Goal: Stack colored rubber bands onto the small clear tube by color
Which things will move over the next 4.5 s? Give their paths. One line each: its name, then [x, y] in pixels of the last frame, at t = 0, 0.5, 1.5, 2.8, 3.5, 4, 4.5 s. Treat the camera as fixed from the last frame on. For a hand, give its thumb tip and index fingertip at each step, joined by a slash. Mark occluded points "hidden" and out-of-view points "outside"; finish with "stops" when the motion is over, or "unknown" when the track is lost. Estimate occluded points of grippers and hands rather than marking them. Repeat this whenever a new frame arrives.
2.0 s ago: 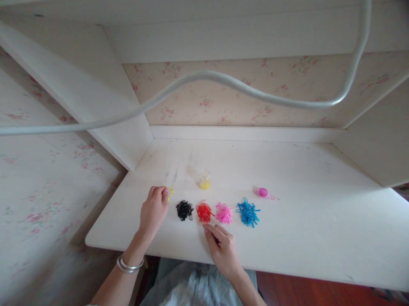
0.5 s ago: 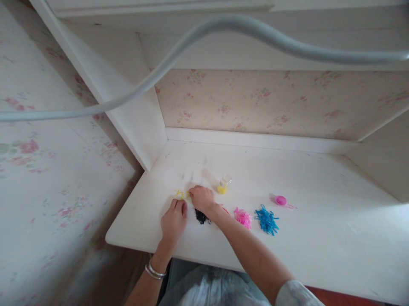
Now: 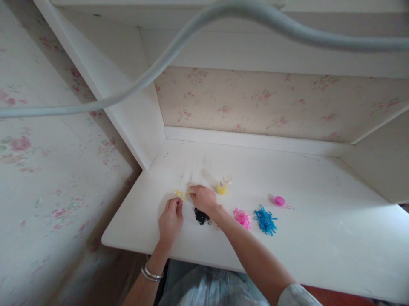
yellow rubber band: [189, 192] [190, 194] [227, 179] hidden hidden hidden hidden
yellow rubber band: hidden [179, 198] [178, 201] [228, 179] hidden hidden hidden
left hand: [180, 203]/[181, 201] [178, 203]/[178, 197] [179, 203]/[178, 201] [228, 171]/[229, 170] [217, 175]/[217, 174] [179, 205]/[177, 203] [180, 205]/[181, 204]
right hand: [193, 192]/[190, 191] [193, 190]/[192, 193] [234, 178]/[229, 177] [223, 236]/[217, 238] [224, 237]/[217, 239] [221, 238]/[215, 241] [208, 225]/[205, 234]

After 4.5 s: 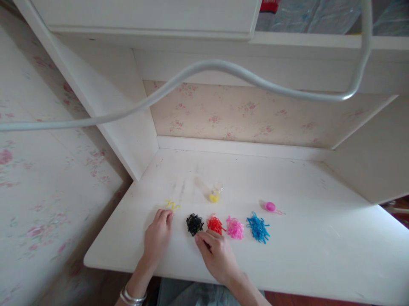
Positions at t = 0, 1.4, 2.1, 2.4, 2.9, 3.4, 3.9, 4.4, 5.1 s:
yellow rubber band: [172, 210] [165, 218] [191, 202] [216, 185] [219, 183] hidden hidden hidden hidden
yellow rubber band: hidden hidden hidden hidden hidden hidden [171, 206] [171, 204] [220, 187]
left hand: [171, 216]/[172, 215] [162, 218]/[164, 221] [191, 203]/[192, 205] [214, 186]/[215, 186] [218, 182]/[219, 181] [184, 199]/[183, 197] [173, 212]/[171, 210] [171, 204]/[170, 203] [217, 184]/[218, 185]
right hand: [199, 236]/[196, 246] [222, 183]/[220, 183] [226, 234]/[221, 233] [224, 244]/[217, 243] [222, 245]/[215, 243] [222, 246]/[214, 244] [219, 247]/[212, 245] [220, 248]/[213, 244] [223, 247]/[215, 246]

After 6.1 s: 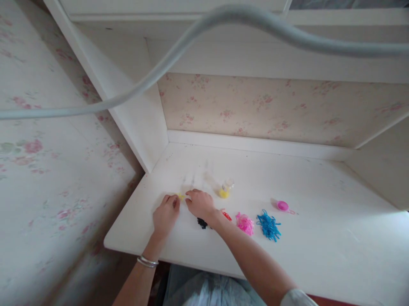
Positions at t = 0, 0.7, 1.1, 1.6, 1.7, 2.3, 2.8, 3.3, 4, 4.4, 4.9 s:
yellow rubber band: [182, 196] [192, 193] [236, 181] hidden hidden hidden hidden hidden hidden hidden hidden
yellow rubber band: hidden [177, 196] [175, 197] [174, 200] [174, 200] [231, 184] [231, 184] hidden hidden hidden hidden
yellow rubber band: hidden hidden [179, 194] [179, 194] [179, 194] [179, 194] [179, 194] [179, 194] [179, 194] [180, 191] [233, 181]
yellow rubber band: hidden hidden hidden hidden hidden [183, 198] [183, 198] hidden hidden hidden [168, 211]
left hand: [177, 200]/[177, 197] [176, 200]/[176, 199] [174, 200]/[174, 200] [170, 199]/[171, 200] [169, 198]/[169, 199] [229, 178]/[230, 180] [231, 177]/[233, 178] [180, 201]/[178, 198] [166, 209]/[166, 210] [163, 209]/[164, 215] [165, 210]/[165, 220]
right hand: [188, 199]/[186, 196] [197, 195]/[194, 198] [242, 179]/[237, 181] [250, 201]/[244, 205] [253, 226]/[247, 230] [249, 250]/[242, 248] [250, 250]/[242, 248] [237, 246]/[230, 252] [184, 195]/[184, 194] [184, 192]/[183, 194] [239, 184]/[234, 183]

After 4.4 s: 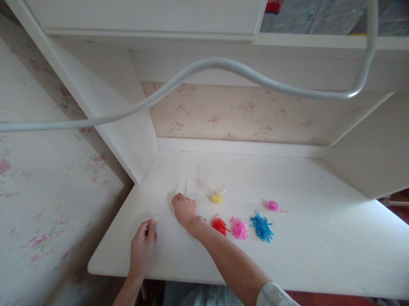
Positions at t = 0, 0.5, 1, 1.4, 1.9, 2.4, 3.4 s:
yellow rubber band: [173, 201] [225, 186] [223, 185] hidden hidden hidden hidden
yellow rubber band: hidden [159, 224] [163, 223] [189, 208] [233, 185] hidden hidden
left hand: [155, 222]/[157, 228] [156, 223]/[157, 234] [159, 223]/[160, 228] [185, 208]/[183, 208] [224, 183]/[224, 184] [217, 188]/[216, 187] [189, 220]/[187, 219]
right hand: [177, 202]/[175, 204] [230, 189]/[226, 189] [230, 188]/[225, 186] [237, 192]/[231, 191] [255, 248]/[248, 248] [248, 248]/[241, 248] unknown

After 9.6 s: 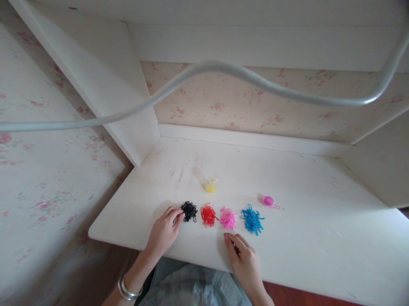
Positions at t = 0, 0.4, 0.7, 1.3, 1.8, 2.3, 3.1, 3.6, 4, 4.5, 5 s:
pink rubber band: hidden hidden hidden hidden [237, 217] [239, 218] [242, 225] [240, 227] [239, 227] [238, 221] [215, 174]
pink rubber band: hidden hidden hidden hidden hidden hidden [231, 221] [217, 181] [213, 175] hidden hidden
left hand: [182, 216]/[185, 214] [181, 212]/[182, 212] [179, 212]/[180, 210] [178, 215]/[180, 212] [179, 213]/[181, 211] [213, 230]/[214, 229] [230, 223]/[229, 225] [215, 180]/[216, 184] [213, 170]/[213, 172] [208, 181]/[210, 183] [222, 229]/[221, 229]
right hand: [229, 238]/[222, 239] [228, 239]/[222, 240] [230, 237]/[224, 237] [235, 225]/[230, 221] [240, 222]/[236, 218] [243, 221]/[240, 217] [247, 231]/[243, 227] [245, 232]/[240, 227] [244, 231]/[239, 227] [243, 226]/[238, 221] [220, 174]/[216, 174]

